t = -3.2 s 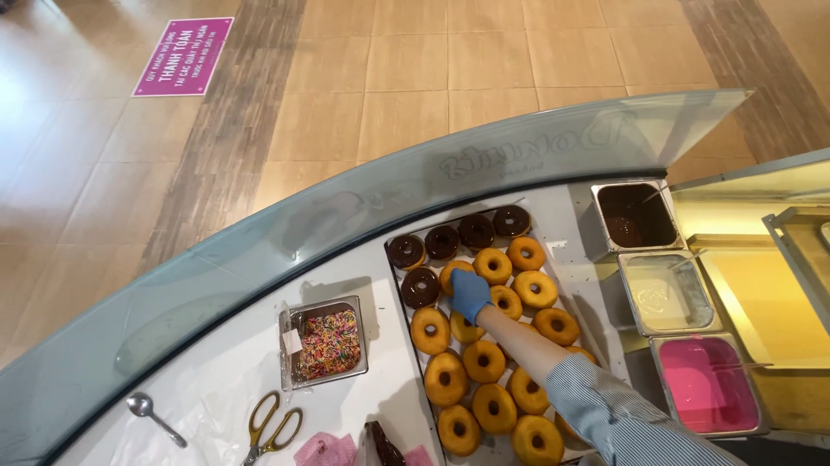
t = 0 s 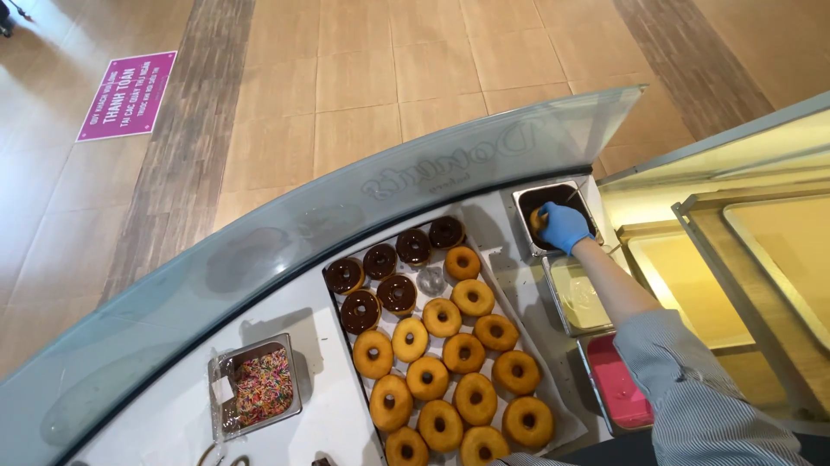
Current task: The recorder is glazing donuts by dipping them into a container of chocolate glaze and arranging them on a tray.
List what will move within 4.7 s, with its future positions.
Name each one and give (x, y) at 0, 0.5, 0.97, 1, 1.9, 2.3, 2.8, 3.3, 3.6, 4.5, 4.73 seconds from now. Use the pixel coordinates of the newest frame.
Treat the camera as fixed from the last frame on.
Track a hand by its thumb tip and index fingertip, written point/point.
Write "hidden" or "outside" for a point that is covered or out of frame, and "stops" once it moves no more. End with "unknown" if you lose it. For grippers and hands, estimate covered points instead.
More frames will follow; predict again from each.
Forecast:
ring donut: (541, 220) (588, 194) (445, 262) (440, 270) (431, 277) stops
ring donut: (463, 263) (463, 263) (463, 263) (463, 263) (464, 248) (551, 196) (569, 206) (550, 200) (463, 257) stops
ring donut: (373, 353) (373, 353) (373, 353) (373, 353) (373, 353) (373, 353) (373, 353) (373, 353) (373, 353) (369, 350) (430, 281)
right hand: (540, 224)/(545, 212) (602, 204)/(599, 192) (462, 264)/(456, 254) (458, 267)/(454, 255) (465, 251)/(478, 244) (548, 199)/(560, 184) (570, 219)/(576, 203) (563, 221)/(558, 216) (479, 256)/(478, 248) (377, 346)/(390, 330) (440, 282)/(440, 272)

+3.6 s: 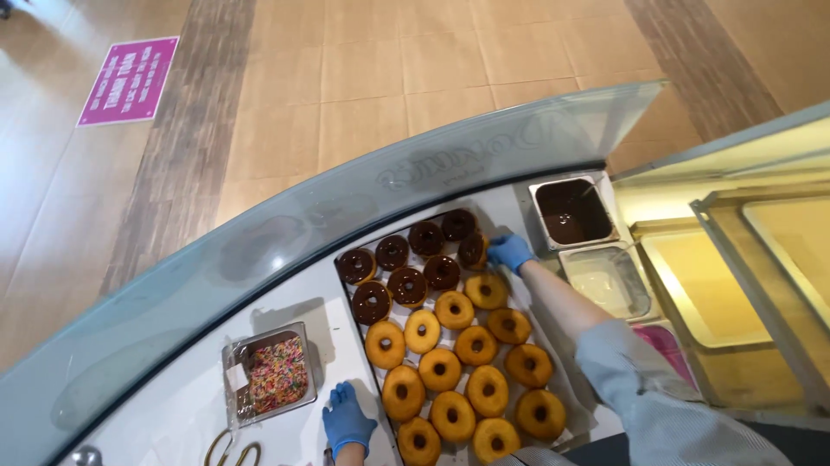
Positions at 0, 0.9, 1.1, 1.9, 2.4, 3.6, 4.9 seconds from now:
ring donut: (385, 344) (380, 342) (442, 274) (555, 213) (600, 191) (386, 340) (386, 340)
ring donut: (421, 330) (421, 330) (421, 330) (421, 330) (421, 330) (440, 301) (572, 203)
right hand: (489, 251)/(488, 243) (388, 337)/(400, 322) (452, 276)/(452, 265) (554, 218)/(559, 205) (617, 199)/(607, 193) (453, 296)/(452, 289) (564, 215)/(575, 198)

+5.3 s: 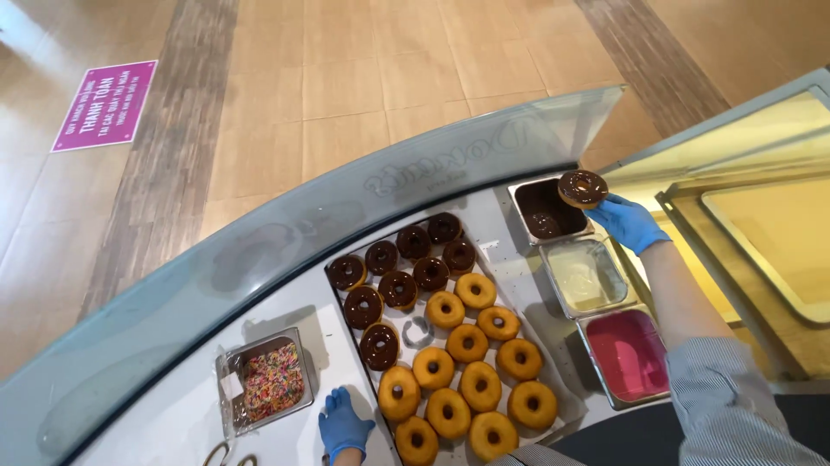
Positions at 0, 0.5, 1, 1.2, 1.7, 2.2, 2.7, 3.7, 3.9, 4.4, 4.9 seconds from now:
ring donut: (582, 189) (417, 326) stops
ring donut: (445, 309) (443, 304) (486, 245) (553, 193) (552, 205) (571, 192) (448, 306) stops
ring donut: (475, 290) (475, 290) (475, 290) (475, 290) (475, 290) (475, 290) (475, 290) (544, 198) (543, 209) (581, 194) (487, 283)
right hand: (598, 200)/(588, 192) (435, 320)/(433, 305) (493, 253)/(494, 245) (545, 202)/(556, 189) (550, 215)/(558, 201) (584, 213)/(576, 203) (467, 317)/(475, 309) (539, 206)/(550, 189) (545, 216)/(547, 202) (593, 206)/(597, 189) (506, 283)/(503, 273)

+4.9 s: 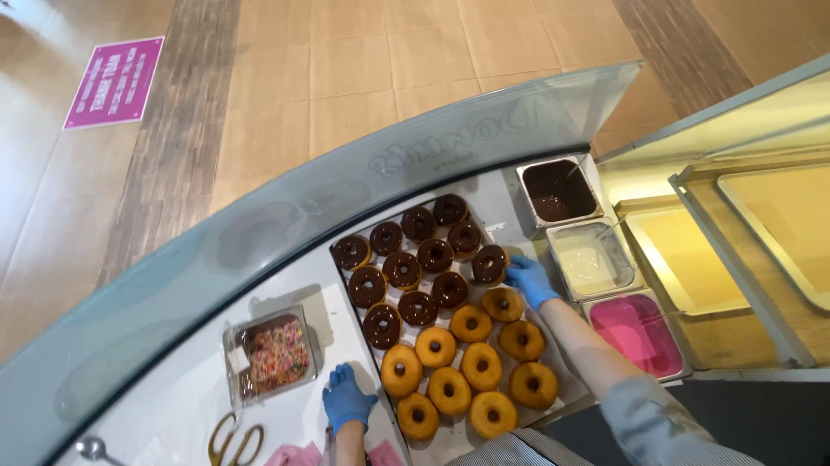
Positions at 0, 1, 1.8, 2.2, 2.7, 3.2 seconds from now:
ring donut: (401, 370) (446, 283) (564, 191) (590, 174) (411, 350) (410, 361)
right hand: (507, 264)/(505, 255) (450, 299)/(450, 285) (564, 195)/(574, 179) (607, 190)/(595, 181) (434, 347)/(430, 331) (428, 373)/(435, 351)

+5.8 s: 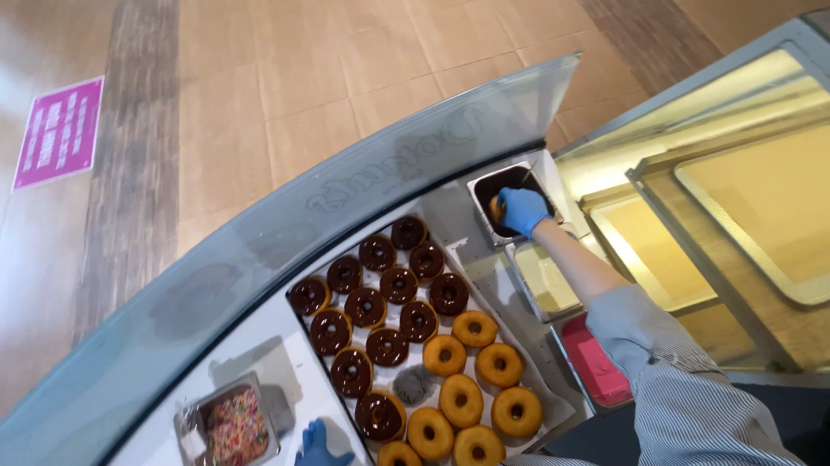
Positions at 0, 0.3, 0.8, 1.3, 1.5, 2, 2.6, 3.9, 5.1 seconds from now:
ring donut: (501, 208) (512, 196) (486, 225) (399, 379) stops
ring donut: (444, 355) (444, 355) (444, 355) (444, 355) (444, 355) (435, 351) (495, 195) (435, 351) (435, 351)
ring donut: (475, 329) (475, 329) (475, 329) (475, 329) (475, 329) (475, 329) (475, 329) (461, 322) (505, 193)
left hand: (353, 459)/(316, 421) (351, 458)/(314, 421) (340, 447)/(306, 412) (340, 447)/(306, 411) (340, 446)/(306, 411) (342, 449)/(308, 413) (340, 455)/(307, 418) (337, 449)/(304, 413) (343, 451)/(309, 416)
right hand: (501, 210)/(504, 200) (515, 204)/(519, 187) (502, 257)/(499, 249) (414, 392)/(422, 376) (415, 401)/(423, 389) (430, 374)/(430, 360) (493, 207)/(500, 185) (448, 350)/(448, 343) (503, 206)/(509, 188)

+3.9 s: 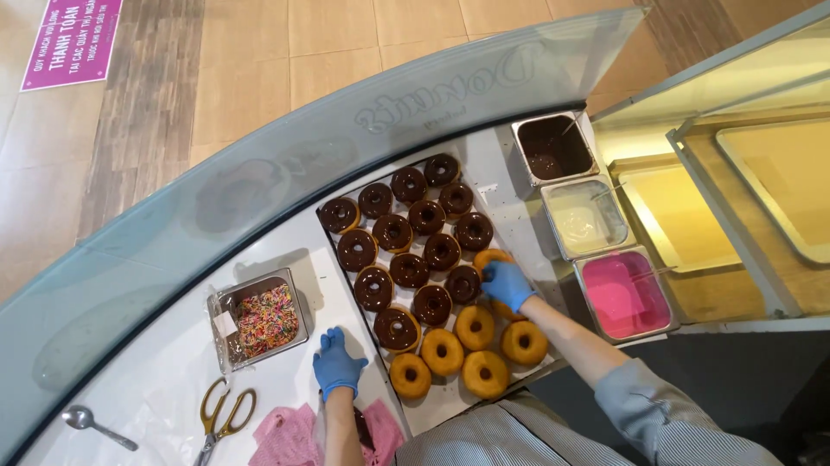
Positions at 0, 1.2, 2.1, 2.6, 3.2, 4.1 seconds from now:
ring donut: (493, 261) (554, 141) (501, 258) (499, 265) stops
ring donut: (410, 375) (410, 375) (410, 375) (410, 375) (416, 395) (519, 175)
right hand: (483, 281)/(483, 275) (553, 151)/(561, 135) (518, 260)/(518, 246) (431, 360)/(431, 349) (424, 393)/(419, 382) (516, 203)/(522, 187)

